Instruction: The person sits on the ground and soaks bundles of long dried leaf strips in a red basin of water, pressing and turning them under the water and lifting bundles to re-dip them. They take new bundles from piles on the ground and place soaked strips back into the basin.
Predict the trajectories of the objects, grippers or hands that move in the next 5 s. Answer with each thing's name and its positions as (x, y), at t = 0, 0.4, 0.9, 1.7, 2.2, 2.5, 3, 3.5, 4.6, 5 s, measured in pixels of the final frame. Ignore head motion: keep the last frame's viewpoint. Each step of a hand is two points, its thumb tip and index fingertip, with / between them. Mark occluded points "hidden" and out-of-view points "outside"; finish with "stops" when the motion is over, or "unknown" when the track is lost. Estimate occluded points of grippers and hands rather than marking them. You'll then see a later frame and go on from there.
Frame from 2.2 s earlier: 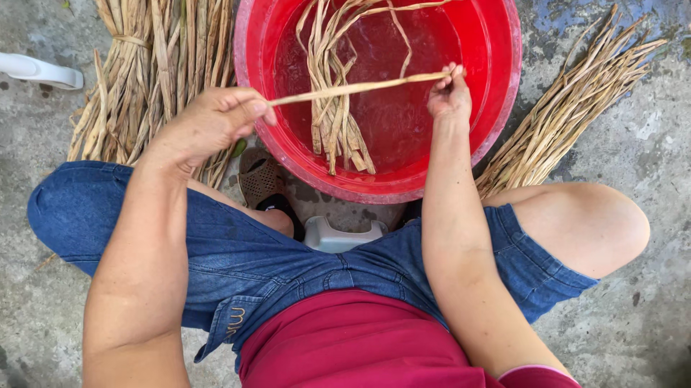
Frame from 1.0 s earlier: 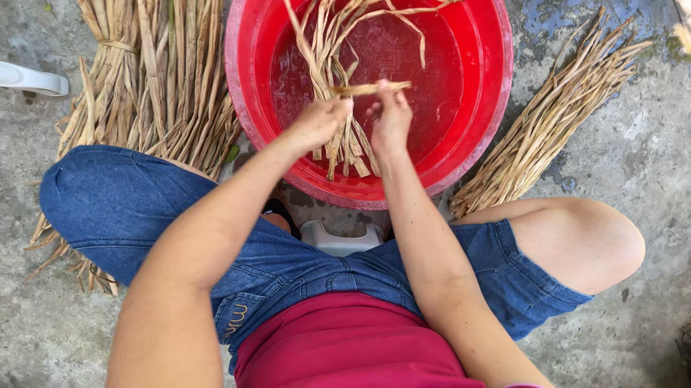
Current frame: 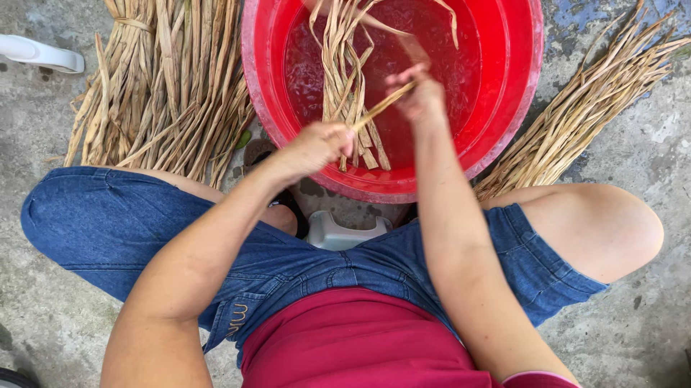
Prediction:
bunch of wet leaf strips: (389, 99) (331, 13) (370, 71) (365, 85) (200, 45) (309, 58) (338, 81) (352, 81) (266, 36) (336, 60)
left hand: (351, 131)/(347, 151) (287, 61)/(295, 55) (319, 83)/(327, 91) (348, 119)/(346, 139) outside/(204, 15) (330, 88)/(333, 94) (347, 111)/(351, 103) (351, 132)/(350, 137) (289, 46)/(300, 50) (343, 88)/(345, 74)
right hand: (419, 64)/(408, 74) (387, 66)/(382, 75) (345, 110)/(345, 116) (366, 84)/(361, 93) (422, 70)/(417, 78) (367, 124)/(376, 128) (376, 76)/(375, 77) (386, 82)/(377, 91) (407, 109)/(408, 113) (364, 78)/(367, 77)

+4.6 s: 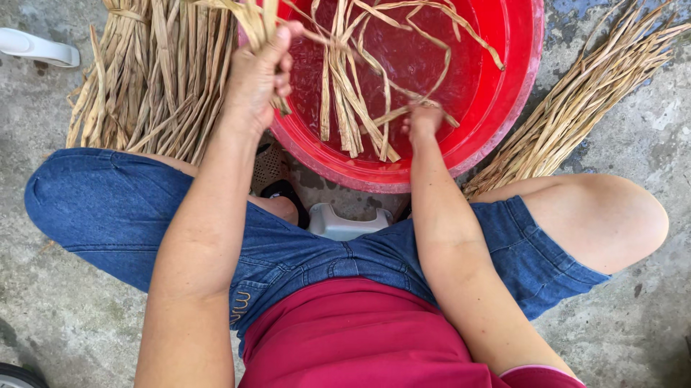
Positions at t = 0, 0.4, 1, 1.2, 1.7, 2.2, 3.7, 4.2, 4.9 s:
bunch of wet leaf strips: (262, 24) (333, 49) (350, 82) (289, 47) (160, 6) (331, 51) (330, 49) (319, 54) (222, 34)
left hand: (286, 34)/(297, 38) (342, 77)/(344, 63) (351, 117)/(350, 132) (290, 83)/(294, 100) outside/(155, 6) (338, 79)/(342, 77) (339, 85)/(337, 77) (319, 99)/(319, 103) outside/(224, 5)
right hand: (406, 99)/(407, 103) (362, 67)/(365, 65) (394, 67)/(387, 72) (453, 47)/(446, 50) (369, 110)/(380, 114) (347, 76)/(344, 79) (350, 71)/(344, 70) (422, 62)/(412, 72) (366, 107)/(368, 105)

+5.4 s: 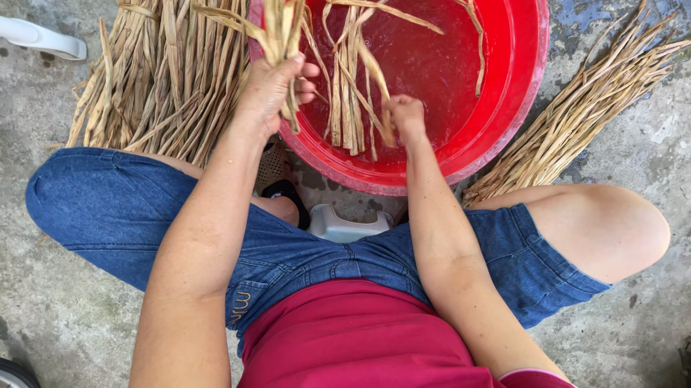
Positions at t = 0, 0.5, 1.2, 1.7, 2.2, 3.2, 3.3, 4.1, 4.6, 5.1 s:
bunch of wet leaf strips: (281, 38) (340, 67) (187, 24) (279, 34) (330, 58) (243, 29) (283, 44) (317, 56) (211, 42) (233, 37)
left hand: (300, 58)/(304, 60) (342, 105)/(339, 105) (181, 38)/(194, 54) (299, 55)/(297, 67) (336, 102)/(333, 98) (275, 35)/(274, 44) (307, 62)/(306, 72) (325, 99)/(329, 92) outside/(194, 13) (253, 18)/(259, 21)
right hand: (383, 101)/(382, 102) (355, 80)/(357, 87) (492, 67)/(484, 64) (378, 115)/(384, 114) (346, 85)/(346, 93) (384, 116)/(384, 120) (391, 112)/(392, 116) (418, 65)/(411, 68) (392, 108)/(388, 110) (379, 92)/(377, 92)

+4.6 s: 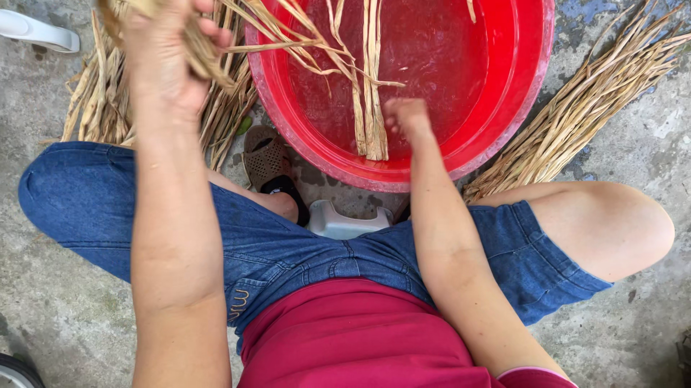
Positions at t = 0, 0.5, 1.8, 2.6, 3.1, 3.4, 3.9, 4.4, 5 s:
bunch of wet leaf strips: (205, 32) (228, 27) (193, 16) (325, 52) (307, 49) (194, 4) (300, 46) (334, 59) (124, 1)
left hand: outside/(187, 2) (249, 8)/(255, 10) (205, 50)/(213, 49) (336, 94)/(333, 83) (306, 102)/(308, 102) (202, 28)/(207, 20) (322, 82)/(322, 77) (338, 105)/(343, 87) (122, 12)/(120, 10)
right hand: (393, 101)/(388, 104) (379, 85)/(376, 86) (500, 41)/(493, 40) (348, 80)/(347, 80) (458, 51)/(450, 53) (484, 48)/(475, 46) (372, 91)/(371, 92) (355, 81)/(352, 84) (447, 57)/(439, 58)

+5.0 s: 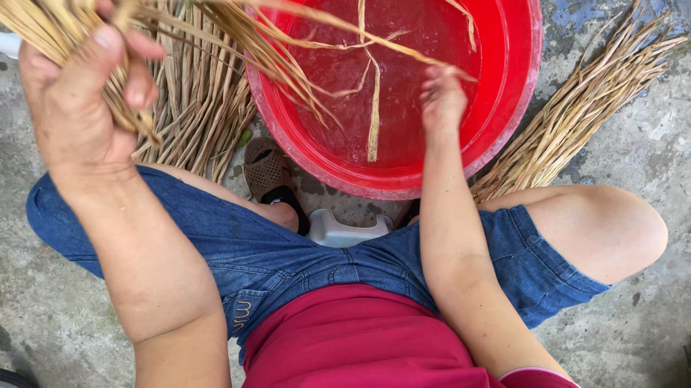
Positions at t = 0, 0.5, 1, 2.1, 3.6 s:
bunch of wet leaf strips: (130, 27) (291, 52) (342, 67) (375, 37) (384, 87)
left hand: (128, 37)/(126, 35) (311, 88)/(314, 83) (341, 118)/(342, 106) (378, 96)/(383, 95) (403, 95)/(387, 112)
right hand: (441, 67)/(432, 68) (357, 105)/(355, 105) (362, 79)/(360, 86) (396, 88)/(390, 93) (357, 145)/(358, 130)

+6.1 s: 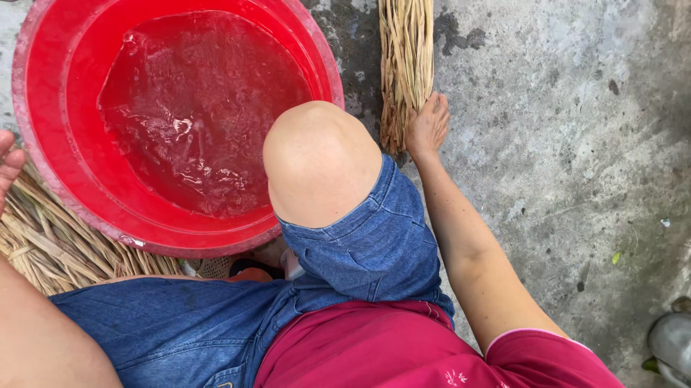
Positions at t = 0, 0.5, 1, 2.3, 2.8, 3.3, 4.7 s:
bunch of wet leaf strips: (408, 67) (359, 6) stops
handful of dry leaf strips: hidden hidden hidden (94, 201) outside (35, 217) (215, 84)
right hand: (412, 110)/(436, 92) (405, 74)/(444, 48) (207, 12)/outside (256, 82)/(240, 59) (225, 91)/(204, 70) (142, 166)/(44, 119) (252, 134)/(256, 127)

